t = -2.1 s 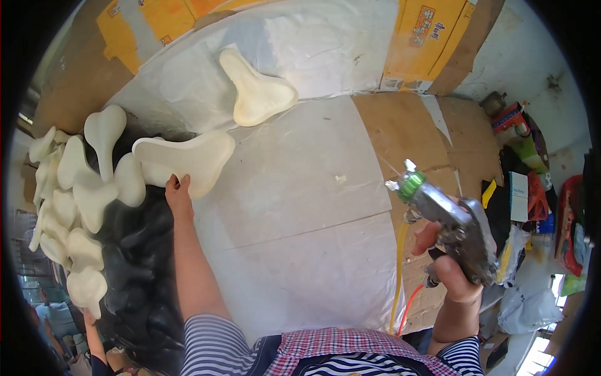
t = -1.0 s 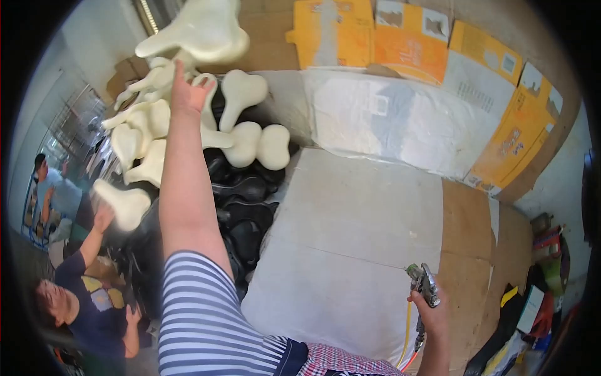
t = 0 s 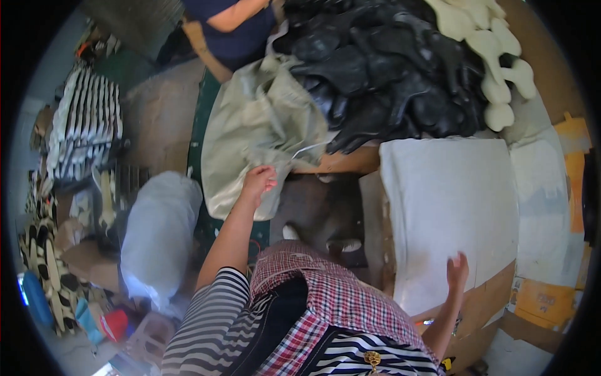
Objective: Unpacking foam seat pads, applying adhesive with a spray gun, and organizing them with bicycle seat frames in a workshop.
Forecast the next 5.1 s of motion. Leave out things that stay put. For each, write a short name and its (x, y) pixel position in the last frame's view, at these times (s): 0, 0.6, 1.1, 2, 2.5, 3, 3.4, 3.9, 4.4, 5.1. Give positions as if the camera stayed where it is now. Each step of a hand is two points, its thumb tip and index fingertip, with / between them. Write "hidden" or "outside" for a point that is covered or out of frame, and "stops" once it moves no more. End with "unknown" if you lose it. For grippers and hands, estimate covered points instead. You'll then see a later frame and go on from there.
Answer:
grey-green woven sack: (261, 132) (256, 140) (253, 146) (241, 156) (244, 150) stops
stack of cream foam seat pads: hidden hidden (250, 169) (250, 169) (236, 168) (243, 173) (245, 178) (193, 148) (181, 76) (511, 194)
left hand: (273, 169)/(274, 167) (211, 188)/(201, 183) (195, 211)/(198, 205) (231, 222)/(228, 228) (206, 203)/(214, 210) (218, 189)/(217, 197) (224, 196)/(220, 202) (177, 181)/(162, 179) (127, 114)/(109, 81) (559, 192)/(575, 209)
right hand: (450, 259)/(459, 252) (260, 170)/(269, 157) (271, 200)/(274, 195) (219, 128)/(220, 126) (224, 107)/(226, 114) (233, 140)/(230, 137) (237, 144)/(233, 141) (222, 125)/(211, 117) (260, 97)/(271, 69) (483, 232)/(488, 244)

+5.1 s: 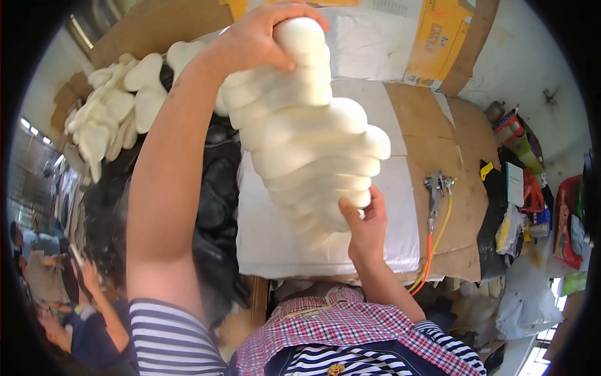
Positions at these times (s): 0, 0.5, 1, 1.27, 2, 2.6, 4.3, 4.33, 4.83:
grey-green woven sack: (241, 357) (241, 357) (241, 357) (241, 357) (238, 358) (230, 373) (256, 366) (258, 366) (248, 361)
stack of cream foam seat pads: (300, 141) (291, 124) (277, 192) stops
short stack of cream foam seat pads: hidden hidden hidden hidden hidden (197, 327) (232, 358) (236, 361) outside
left hand: (293, 74)/(324, 37) (256, 55)/(248, 55) (206, 183)/(211, 180) (202, 335)/(203, 331) (237, 360)/(239, 356) outside (267, 354)/(271, 353) (272, 352)/(276, 352) (264, 370)/(263, 371)
right hand: (341, 200)/(360, 182) (304, 187)/(316, 157) (302, 178)/(303, 153) (227, 273)/(212, 267) (205, 342)/(203, 341) (197, 328)/(178, 324) outside outside outside

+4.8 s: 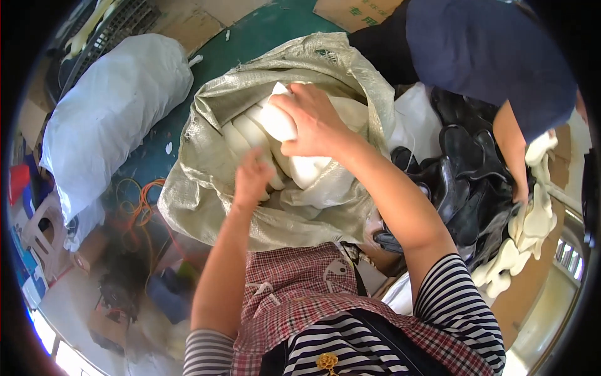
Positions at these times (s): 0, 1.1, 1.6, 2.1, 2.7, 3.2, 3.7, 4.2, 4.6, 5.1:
grey-green woven sack: (277, 150) (277, 150) (277, 150) (277, 150) (291, 169) (288, 174) (283, 181) (272, 162) (260, 151) (244, 141)
short stack of cream foam seat pads: (299, 136) (452, 368) (407, 357) stops
long stack of cream foam seat pads: (246, 141) (246, 141) (246, 141) (246, 141) (246, 141) (246, 141) (246, 141) (265, 164) (263, 157) (241, 135)
left hand: (277, 171)/(263, 150) (431, 374)/(449, 367) (392, 365)/(408, 359) (377, 354)/(382, 349) (262, 196)/(261, 192) (251, 224)/(252, 230) (221, 222)/(216, 227) (190, 203)/(177, 202) (178, 194)/(165, 195) (160, 188)/(158, 188)
right hand: (291, 137)/(276, 102) outside/(461, 371) (420, 357)/(422, 353) (412, 369)/(414, 368) (293, 209)/(287, 196) (303, 171)/(311, 167) (311, 173)/(315, 174) (320, 151)/(325, 154) (318, 133)/(340, 137) (292, 131)/(302, 125)

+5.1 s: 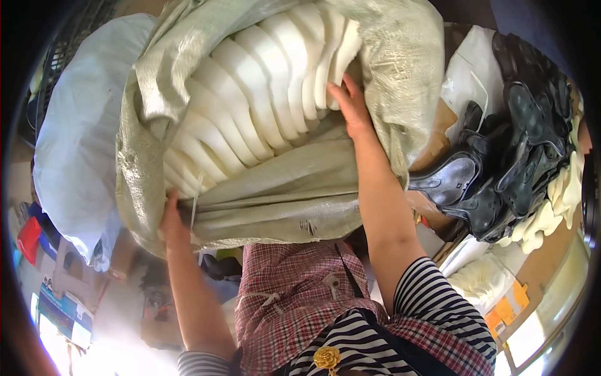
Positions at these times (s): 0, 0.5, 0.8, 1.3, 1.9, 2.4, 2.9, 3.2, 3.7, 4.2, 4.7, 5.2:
long stack of cream foam seat pads: (258, 99) (258, 99) (263, 87) (256, 122) (212, 150) hidden (511, 374) outside (441, 356) (445, 342) (441, 331) (457, 338)
left hand: (172, 190)/(171, 188) (202, 209)/(182, 190) (200, 167)/(167, 159) (178, 145)/(134, 123) (151, 167)/(129, 153) unknown
right hand: (328, 84)/(335, 72) (339, 93)/(351, 62) (342, 81)/(358, 39) (332, 96)/(332, 60) (308, 118)/(313, 89) (482, 251)/(548, 211) (487, 350)/(494, 344) outside/(423, 375) (417, 351)/(419, 352) (428, 333)/(428, 333) (437, 325)/(438, 322) (418, 350)/(425, 337)

